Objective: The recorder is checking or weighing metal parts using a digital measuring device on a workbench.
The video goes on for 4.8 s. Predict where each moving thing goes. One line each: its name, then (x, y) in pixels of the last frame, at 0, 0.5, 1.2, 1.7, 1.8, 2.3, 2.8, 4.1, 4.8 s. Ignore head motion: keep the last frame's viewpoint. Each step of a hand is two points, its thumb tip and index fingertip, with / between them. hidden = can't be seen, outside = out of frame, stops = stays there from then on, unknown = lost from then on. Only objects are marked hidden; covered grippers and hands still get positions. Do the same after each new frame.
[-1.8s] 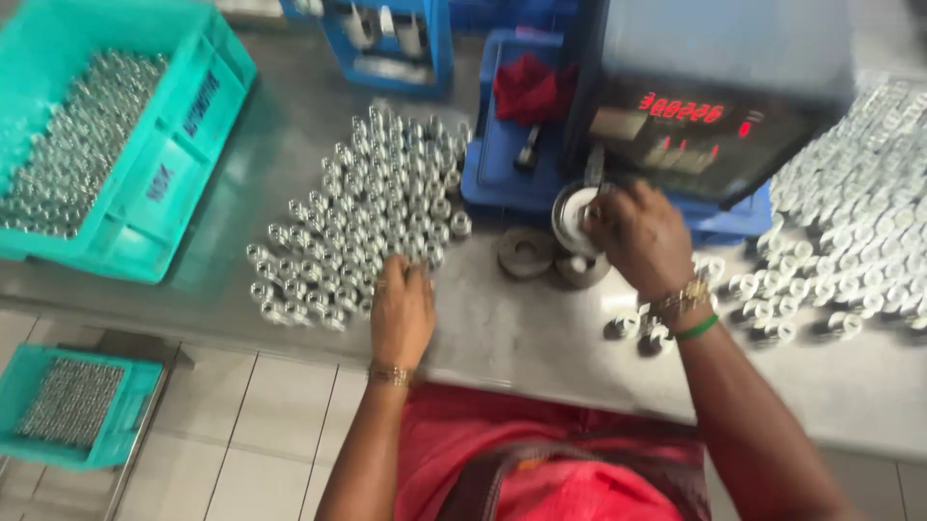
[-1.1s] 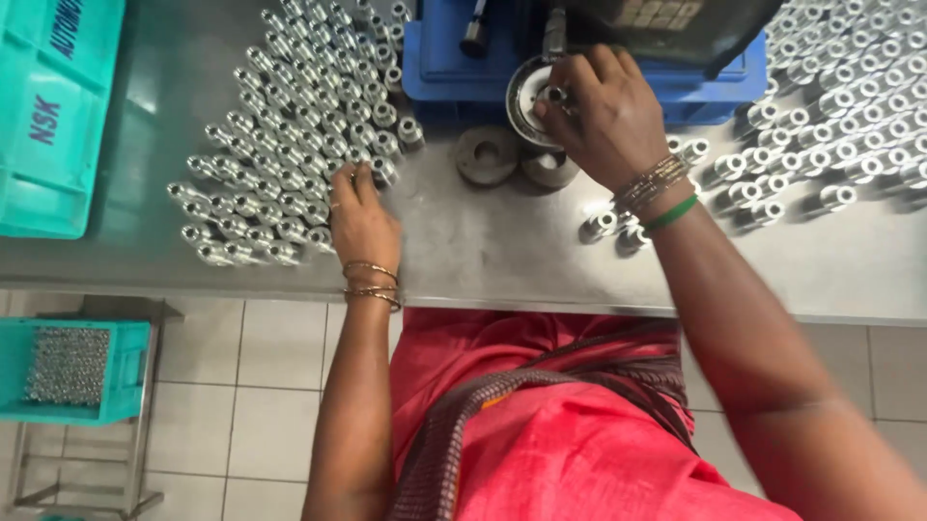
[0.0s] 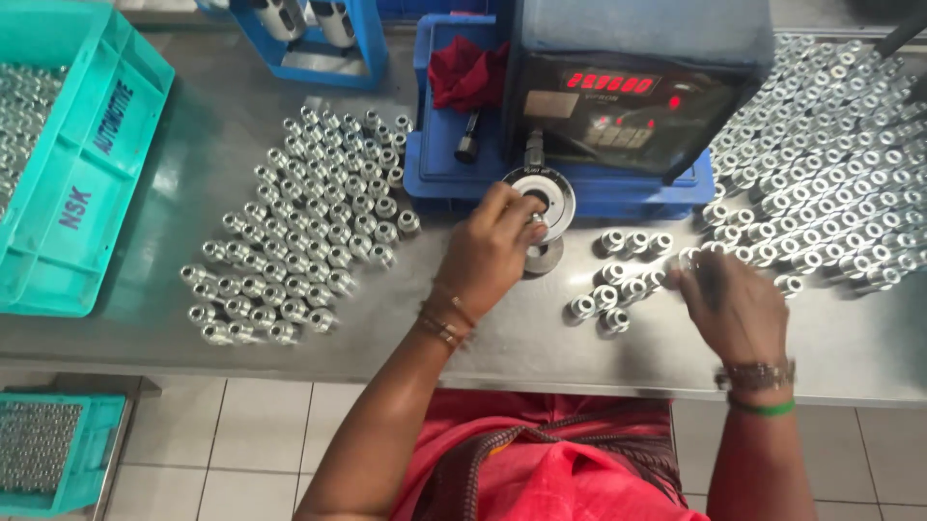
steel bushing: (535, 221) (544, 202) (541, 196) (540, 200) (541, 200) (533, 205) (531, 206) hidden hidden
bunch of steel bushings: (623, 281) (623, 281) (623, 281) (623, 281) (623, 281) (623, 281) (623, 281) (666, 282) (785, 307)
left hand: (537, 227)/(532, 202) (549, 205)/(547, 189) (548, 207)/(544, 191) (548, 214)/(540, 200) (548, 213)/(540, 200) (531, 223)/(553, 205) (529, 214)/(542, 190) (653, 339)/(657, 229) (774, 351)/(800, 284)
right hand: (671, 271)/(694, 264) (669, 310)/(681, 293) (665, 307)/(678, 294) (667, 307)/(680, 292) (667, 305)/(679, 291) (664, 309)/(676, 291) (665, 309)/(677, 291) (703, 297)/(733, 278) (753, 341)/(835, 285)

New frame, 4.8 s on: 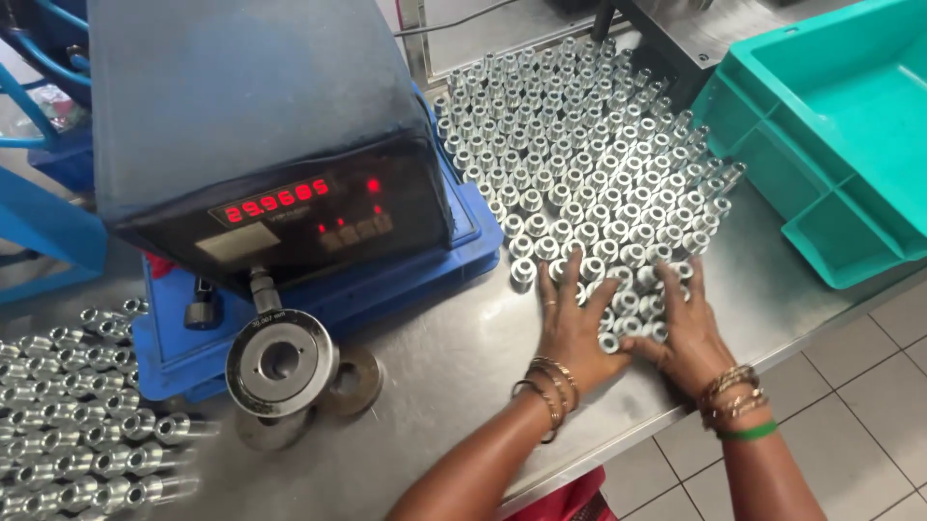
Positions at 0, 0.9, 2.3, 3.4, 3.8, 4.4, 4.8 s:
steel bushing: hidden hidden (311, 510) (298, 358) (295, 355) (309, 342) (487, 337)
steel bushing: hidden hidden outside (283, 516) (297, 507) (254, 398) (297, 373)
steel bushing: hidden hidden (192, 500) (228, 473) stops
left hand: (637, 359)/(625, 283) outside outside/(182, 508) outside/(268, 493) (310, 511)/(283, 485) (271, 405)/(222, 379) (313, 378)/(296, 336)

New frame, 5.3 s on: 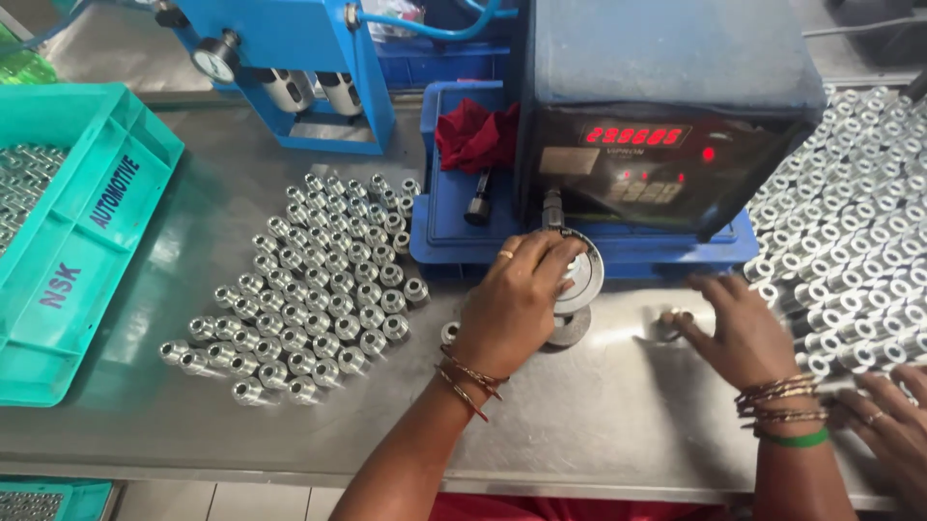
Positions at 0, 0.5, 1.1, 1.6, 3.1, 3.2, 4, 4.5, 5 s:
steel bushing: (671, 323) (695, 293) (551, 265) (550, 264) (668, 272) (669, 305) (673, 330) stops
steel bushing: (565, 274) (499, 307) (532, 417) (541, 418) (551, 292) (557, 270) (556, 271) (548, 268) (549, 267)
left hand: (567, 285)/(581, 248) (521, 322)/(501, 287) (543, 438)/(532, 406) (547, 443)/(542, 404) (557, 309)/(544, 270) (561, 288)/(553, 249) (557, 301)/(557, 252) (466, 437)/(459, 415) (457, 444)/(461, 407)
right hand: (669, 315)/(683, 283) (665, 316)/(679, 280) (557, 285)/(543, 234) (556, 281)/(554, 238) (656, 277)/(694, 275) (664, 301)/(698, 300) (602, 249)/(613, 218) (555, 279)/(550, 249) (545, 283)/(560, 258)

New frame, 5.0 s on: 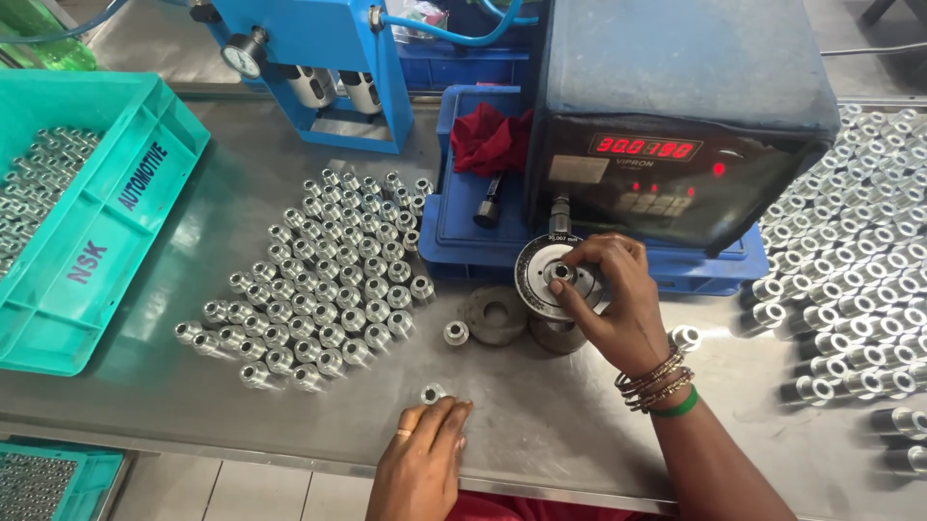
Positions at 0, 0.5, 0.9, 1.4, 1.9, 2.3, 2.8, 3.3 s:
steel bushing: (561, 272) (562, 275) (628, 250) (661, 356) hidden hidden hidden hidden
steel bushing: hidden (491, 440) (554, 268) (572, 271) (558, 276) (565, 273) stops
steel bushing: (432, 395) (432, 395) (431, 396) (430, 398) (429, 400) (445, 396) (487, 331) (522, 268)
left hand: (460, 440)/(466, 404) (490, 451)/(491, 420) (562, 280)/(550, 239) (557, 292)/(586, 255) (448, 416)/(428, 377) (455, 407)/(453, 379) (511, 339)/(490, 304) (551, 274)/(528, 245)
right hand: (556, 287)/(572, 264) (557, 282)/(563, 255) (608, 268)/(648, 250) (663, 343)/(679, 338) (552, 289)/(547, 259) (550, 285)/(562, 263) (559, 278)/(577, 260) (566, 279)/(569, 254)

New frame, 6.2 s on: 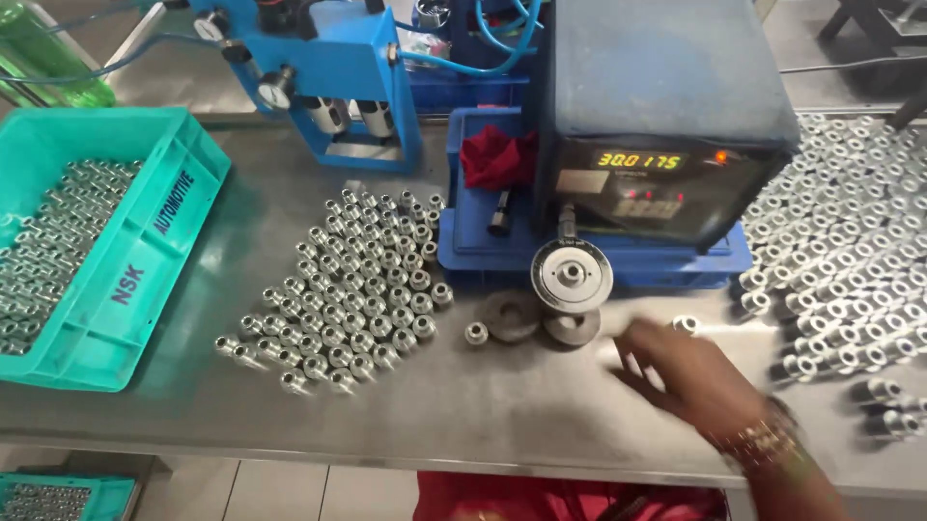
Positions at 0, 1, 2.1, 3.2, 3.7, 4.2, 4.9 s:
steel bushing: (572, 274) (661, 374) hidden hidden hidden hidden hidden
steel bushing: (475, 333) (561, 286) (574, 278) (608, 275) (643, 374) (632, 364) (632, 364)
steel bushing: (440, 294) (440, 294) (443, 298) (530, 298) (578, 273) (566, 275) (570, 272)
steel bushing: hidden hidden hidden hidden hidden (453, 380) (475, 340)
left hand: outside (560, 307)/(557, 273) (458, 333)/(448, 297) (540, 317)/(525, 283) (570, 295)/(591, 263) (460, 409)/(450, 370) (500, 370)/(472, 355)
right hand: (620, 377)/(634, 361) (672, 381)/(678, 355) (570, 296)/(565, 264) (613, 302)/(615, 270) (653, 382)/(654, 347) (566, 294)/(558, 264) (572, 286)/(569, 262)

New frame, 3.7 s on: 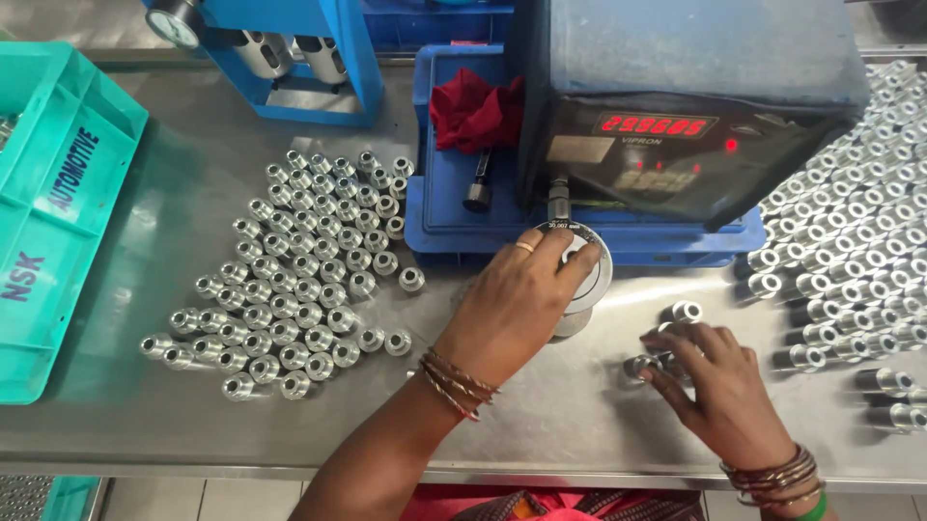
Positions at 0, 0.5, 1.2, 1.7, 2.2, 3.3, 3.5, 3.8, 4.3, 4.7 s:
steel bushing: (571, 260) (556, 263) (563, 261) (582, 260) (640, 338) (637, 332) (637, 332) hidden hidden hidden
steel bushing: hidden (422, 373) (447, 325) (477, 317) (521, 305) (558, 264) (558, 264) (558, 271) (566, 269) (621, 295)
steel bushing: (411, 279) (411, 279) (411, 279) (411, 279) (411, 279) (411, 279) (415, 277) (420, 306) (457, 325) (560, 270)
left hand: (559, 284)/(587, 246) (430, 406)/(418, 362) (476, 360)/(444, 342) (464, 352)/(445, 336) (536, 313)/(505, 276) (548, 302)/(573, 262) (447, 280)/(434, 249) (426, 310)/(416, 282) (466, 348)/(455, 315) (548, 286)/(529, 249)
right hand: (648, 376)/(651, 337) (554, 285)/(546, 247) (562, 274)/(560, 245) (593, 285)/(601, 252) (644, 362)/(646, 325) (616, 347)/(622, 306) (589, 311)/(593, 261) (561, 286)/(549, 257) (558, 287)/(567, 256) (621, 317)/(636, 278)

